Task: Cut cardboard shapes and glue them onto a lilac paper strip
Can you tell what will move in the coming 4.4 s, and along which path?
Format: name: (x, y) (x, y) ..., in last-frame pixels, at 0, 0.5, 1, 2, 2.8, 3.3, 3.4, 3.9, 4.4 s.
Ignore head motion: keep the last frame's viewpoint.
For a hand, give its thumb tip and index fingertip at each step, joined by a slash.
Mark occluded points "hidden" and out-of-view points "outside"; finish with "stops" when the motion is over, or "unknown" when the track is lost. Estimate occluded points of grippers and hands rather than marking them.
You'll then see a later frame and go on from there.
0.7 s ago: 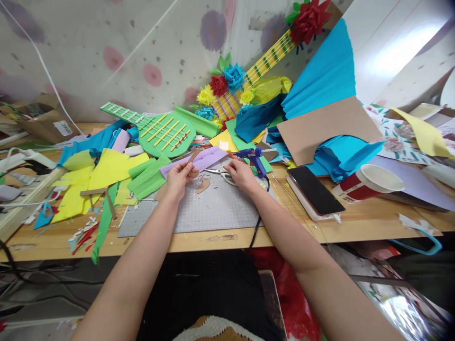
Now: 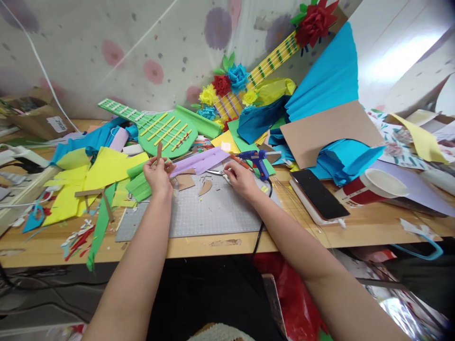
lilac paper sheet: (199, 162) (194, 163) (195, 117) (206, 160) (197, 158) (192, 155) (205, 152) (217, 148) (204, 157)
narrow brown cardboard strip: (159, 152) (159, 154) (151, 150) (192, 155) (189, 166) (187, 173) (186, 174) (172, 172) hidden
left hand: (162, 159)/(155, 159) (156, 157)/(157, 158) (152, 156)/(148, 155) (194, 163)/(193, 159) (201, 168)/(198, 164) (194, 161)/(189, 164) (180, 156)/(179, 164) (151, 151)/(160, 161) (177, 157)/(172, 154)
right hand: (227, 172)/(224, 171) (209, 166)/(204, 165) (213, 131)/(210, 130) (216, 155)/(219, 157) (201, 173)/(205, 161) (210, 174)/(204, 154) (219, 165)/(214, 150) (239, 154)/(236, 150) unknown

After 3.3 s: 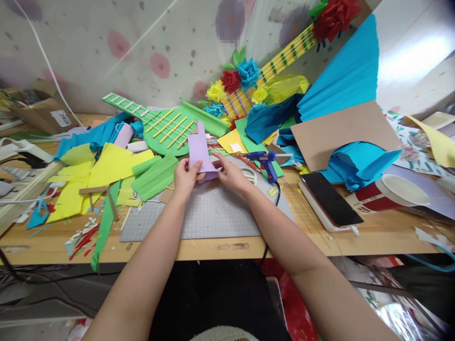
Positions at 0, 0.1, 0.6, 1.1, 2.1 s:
lilac paper sheet: (200, 154) (214, 151) (228, 148) (212, 157) (210, 165)
narrow brown cardboard strip: (193, 172) (193, 173) (178, 171) hidden hidden
left hand: (202, 160)/(195, 163) (187, 155)/(185, 163) (158, 148)/(166, 159) (184, 155)/(178, 152) (189, 163)/(193, 163)
right hand: (217, 174)/(212, 153) (227, 164)/(221, 149) (249, 154)/(246, 150) unknown

